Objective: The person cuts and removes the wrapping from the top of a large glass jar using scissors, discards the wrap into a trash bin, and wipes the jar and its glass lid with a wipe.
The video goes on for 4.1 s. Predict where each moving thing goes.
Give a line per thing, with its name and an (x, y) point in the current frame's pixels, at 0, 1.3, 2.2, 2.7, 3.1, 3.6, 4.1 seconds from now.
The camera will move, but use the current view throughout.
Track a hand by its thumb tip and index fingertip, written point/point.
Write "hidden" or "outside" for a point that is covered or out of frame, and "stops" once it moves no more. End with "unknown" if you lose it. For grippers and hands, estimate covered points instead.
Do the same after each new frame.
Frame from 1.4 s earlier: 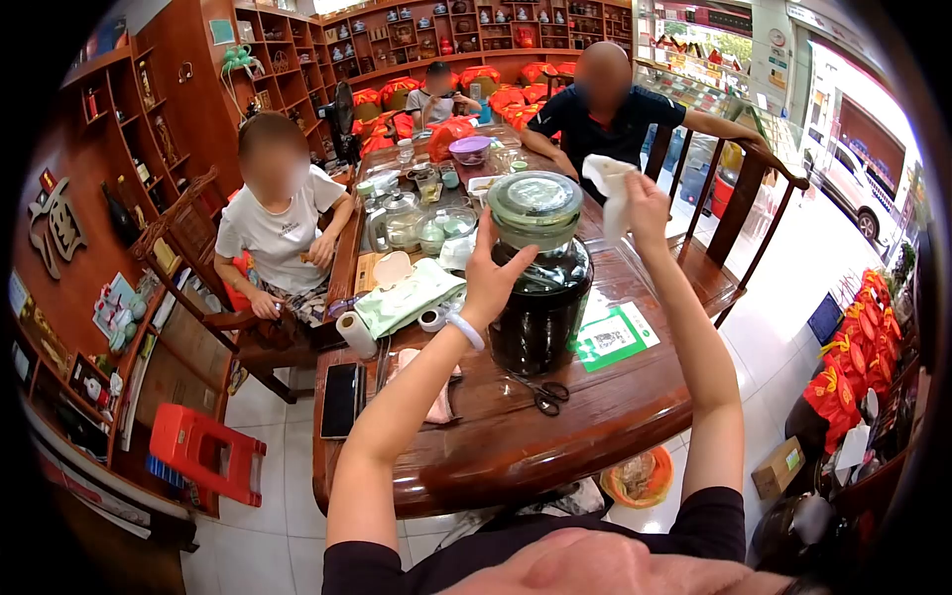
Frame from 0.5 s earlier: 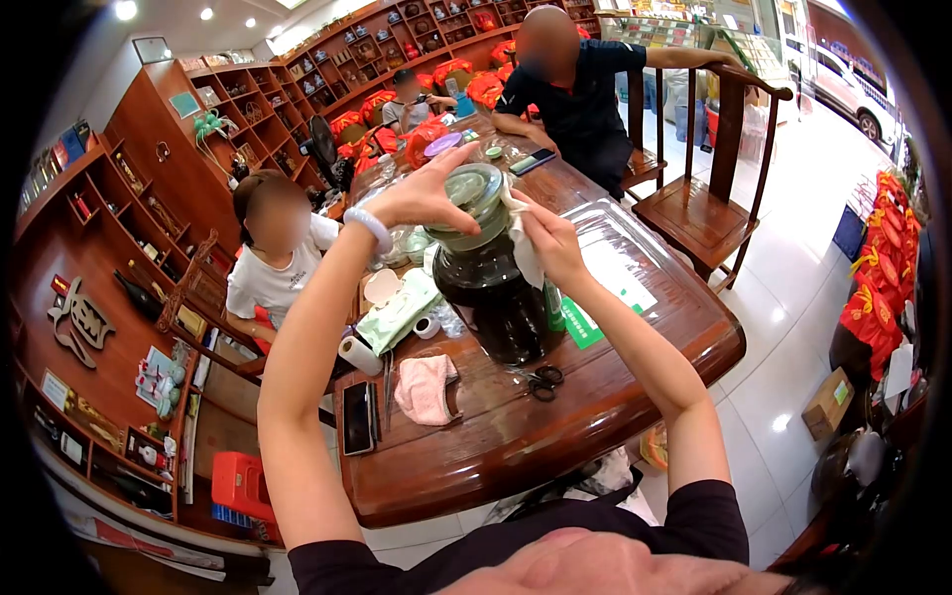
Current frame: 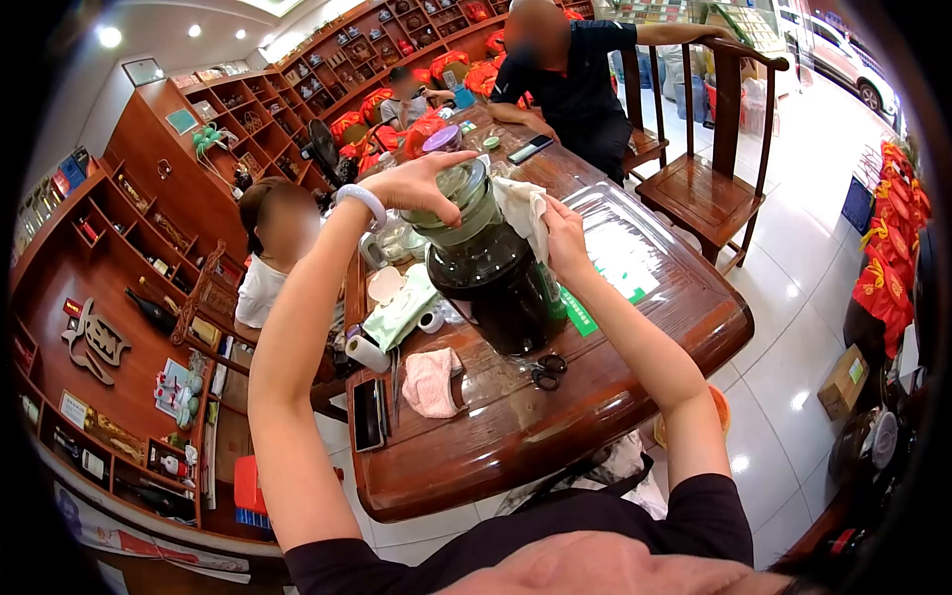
glass jar lid: (451, 190) (399, 166) (399, 185) (385, 202) (377, 219) (370, 229) (365, 249)
white wipe: (524, 213) (480, 183) (512, 208) (497, 181) (500, 211) (509, 230) (440, 261)
left hand: (453, 223)/(478, 159) (393, 184)/(396, 116) (396, 203)/(396, 136) (380, 221)/(376, 150) (370, 236)/(364, 165) (365, 250)/(357, 182) (360, 273)/(350, 201)
right hand: (540, 196)/(522, 194) (447, 190)/(449, 182) (507, 161)/(493, 188) (492, 142)/(478, 122) (494, 207)/(482, 175) (491, 224)/(486, 210) (432, 232)/(433, 220)

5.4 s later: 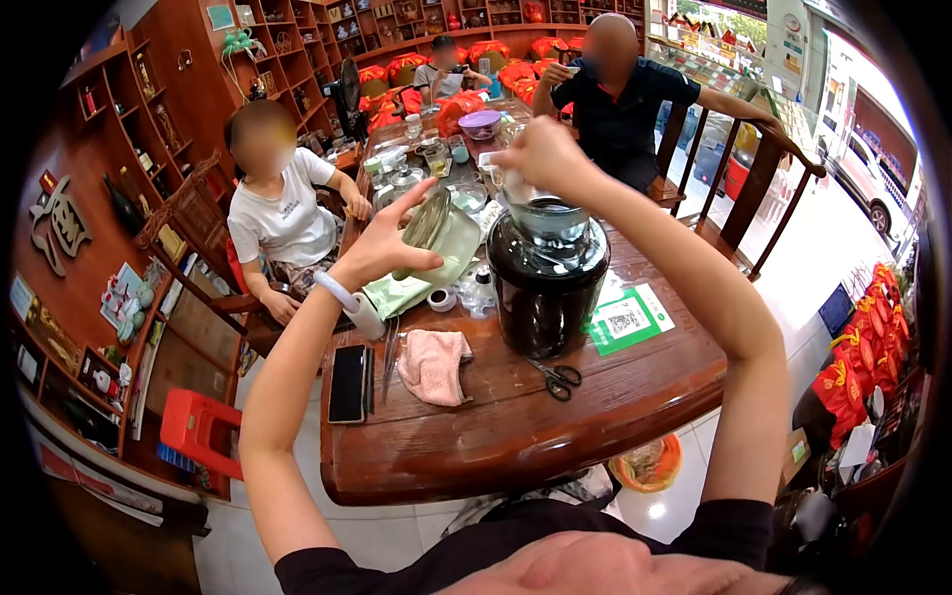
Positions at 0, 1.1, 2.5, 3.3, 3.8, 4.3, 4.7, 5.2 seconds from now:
glass jar lid: (440, 238) (438, 254) (422, 274) (419, 274) (402, 284) (444, 309) (512, 376) (525, 413)
white wipe: (501, 170) (499, 212) (557, 203) (480, 135) (481, 195) (482, 277) (533, 342) (489, 387)
left hand: (437, 262)/(433, 181) (430, 280)/(420, 197) (413, 304)/(406, 212) (412, 304)/(403, 217) (396, 311)/(385, 230) (424, 327)/(435, 265) (489, 392)/(516, 344) (495, 408)/(531, 367)
right hand: (498, 156)/(518, 165) (523, 201)/(504, 199) (555, 197)/(565, 200) (480, 127)/(489, 127) (502, 193)/(505, 187) (500, 296)/(494, 284) (530, 339)/(526, 334) (500, 383)/(495, 377)

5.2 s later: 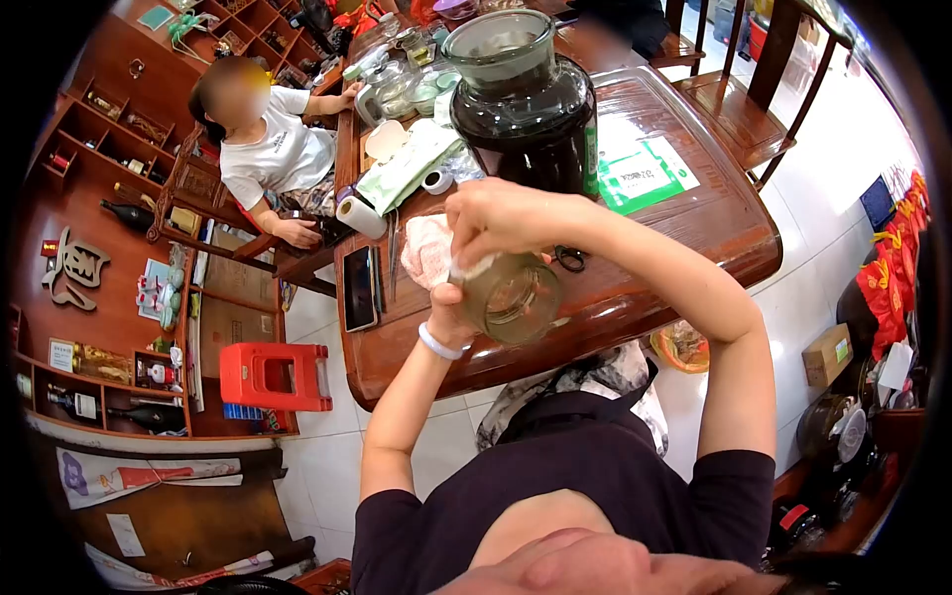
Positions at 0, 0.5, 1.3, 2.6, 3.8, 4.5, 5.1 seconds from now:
glass jar lid: (510, 295) (492, 269) (495, 264) (486, 256) (505, 273) (467, 271) (484, 274)
white wipe: (464, 269) (528, 234) (526, 295) (473, 262) (530, 235) (558, 247) (532, 241)
left hand: (465, 293)/(518, 239) (435, 256)/(499, 228) (450, 260)/(488, 235) (440, 263)/(475, 238) (478, 255)/(508, 248) (417, 250)/(485, 225) (442, 254)/(497, 235)
right hand: (474, 264)/(472, 256) (528, 232)/(527, 234) (525, 293)/(528, 298) (492, 289)/(472, 277) (520, 224)/(518, 231) (572, 262)/(562, 252) (518, 295)/(513, 287)

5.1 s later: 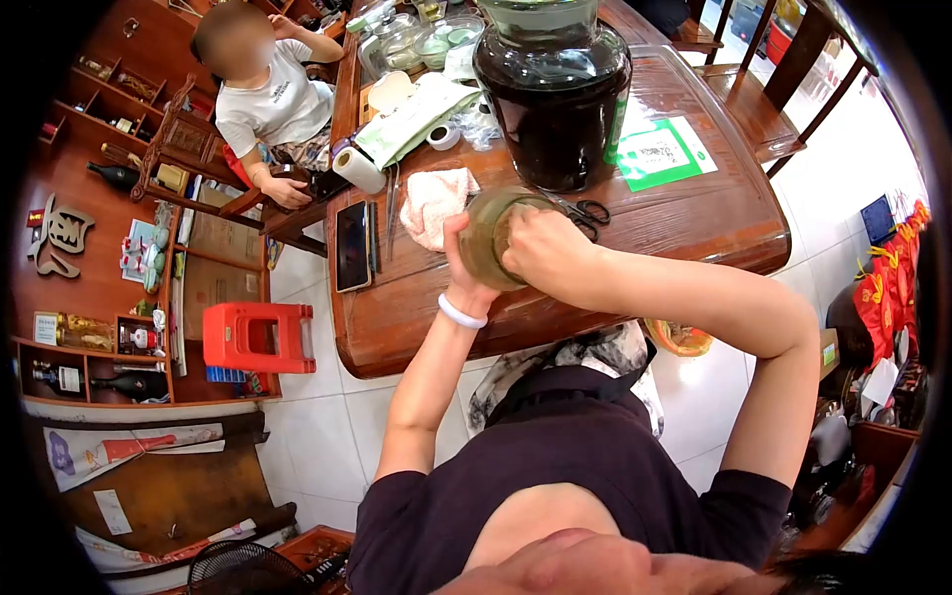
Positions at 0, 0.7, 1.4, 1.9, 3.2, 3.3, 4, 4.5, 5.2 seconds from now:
glass jar lid: (498, 237) (502, 235) (504, 226) (563, 216) (559, 252) (558, 248) (545, 250) (538, 253) (531, 251)
white wipe: (565, 204) (531, 193) (527, 227) hidden (564, 206) (581, 220) hidden hidden (542, 196)
left hand: (454, 211)/(515, 196) (445, 215)/(501, 185) (469, 212)/(507, 191) (450, 193)/(508, 191) (526, 234)/(549, 212) (522, 232)/(545, 207) (500, 215)/(527, 212) (496, 224)/(512, 210) (485, 216)/(513, 206)
right hand: (535, 261)/(530, 253) (554, 212)/(542, 198) (532, 240)/(522, 223) (607, 185)/(581, 179) (579, 211)/(587, 168) (575, 229)/(581, 187) (558, 235)/(566, 181) (555, 231)/(555, 197) (548, 227)/(554, 219)

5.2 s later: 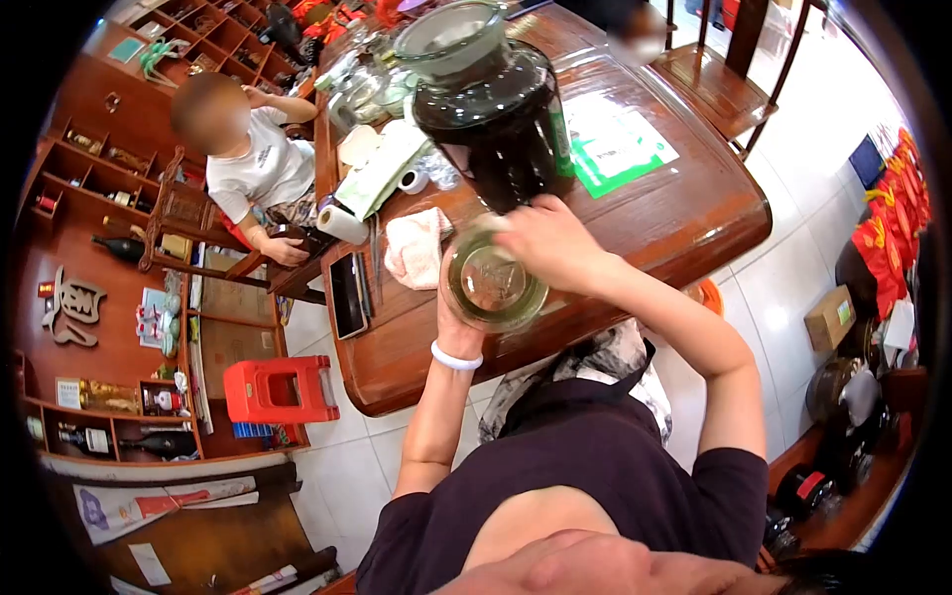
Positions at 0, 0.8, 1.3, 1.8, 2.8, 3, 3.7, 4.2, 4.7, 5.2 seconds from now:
glass jar lid: (495, 277) (488, 252) (520, 204) (514, 207) (350, 93) (341, 42) (434, 14) (445, 32) stops
white wipe: (492, 225) (545, 240) hidden hidden (500, 289) (535, 236) (553, 225) (561, 221) (559, 227) (550, 232)
left hand: (447, 253)/(472, 238) (452, 234)/(484, 219) (452, 221)/(435, 176) (524, 250)/(542, 118) (293, 71)/(363, 63) (302, 8)/(353, 9) outside (485, 10)/outside (444, 300)/(463, 288) (404, 314)/(430, 293)
right hand: (501, 253)/(509, 244) (532, 252)/(527, 211) (559, 172)/(529, 169) (545, 133)/(512, 144) (496, 273)/(487, 264) (535, 234)/(536, 239) (557, 219)/(553, 236) (563, 216)/(555, 232) (560, 221)/(557, 235) (565, 211)/(546, 227)

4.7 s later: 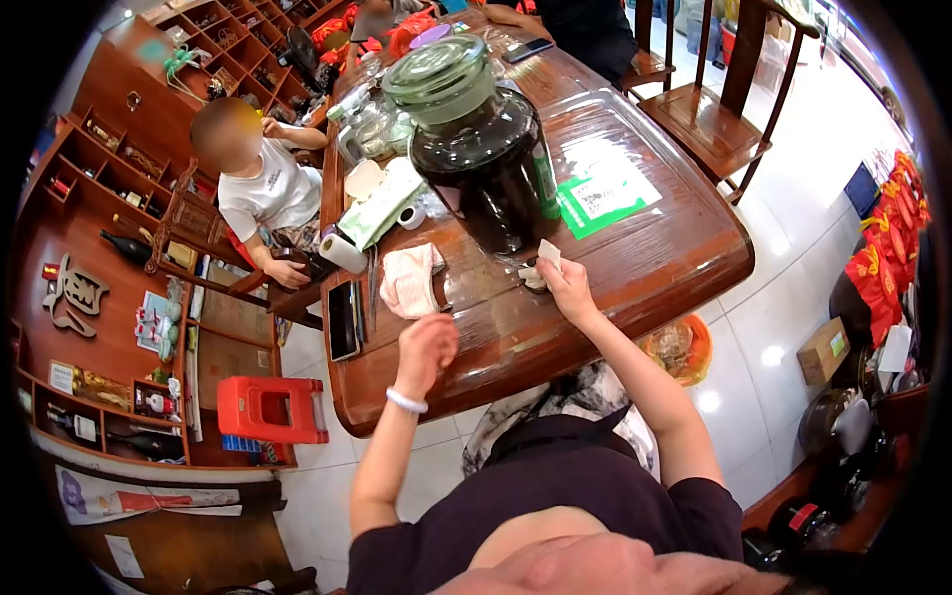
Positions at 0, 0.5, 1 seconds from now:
white wipe: (541, 265) (533, 269) (513, 290)
left hand: (431, 328)/(450, 318) (394, 340)/(419, 321) (396, 332)/(426, 311)
right hand: (542, 259)/(540, 273) (546, 250)/(530, 265) (514, 293)/(519, 301)

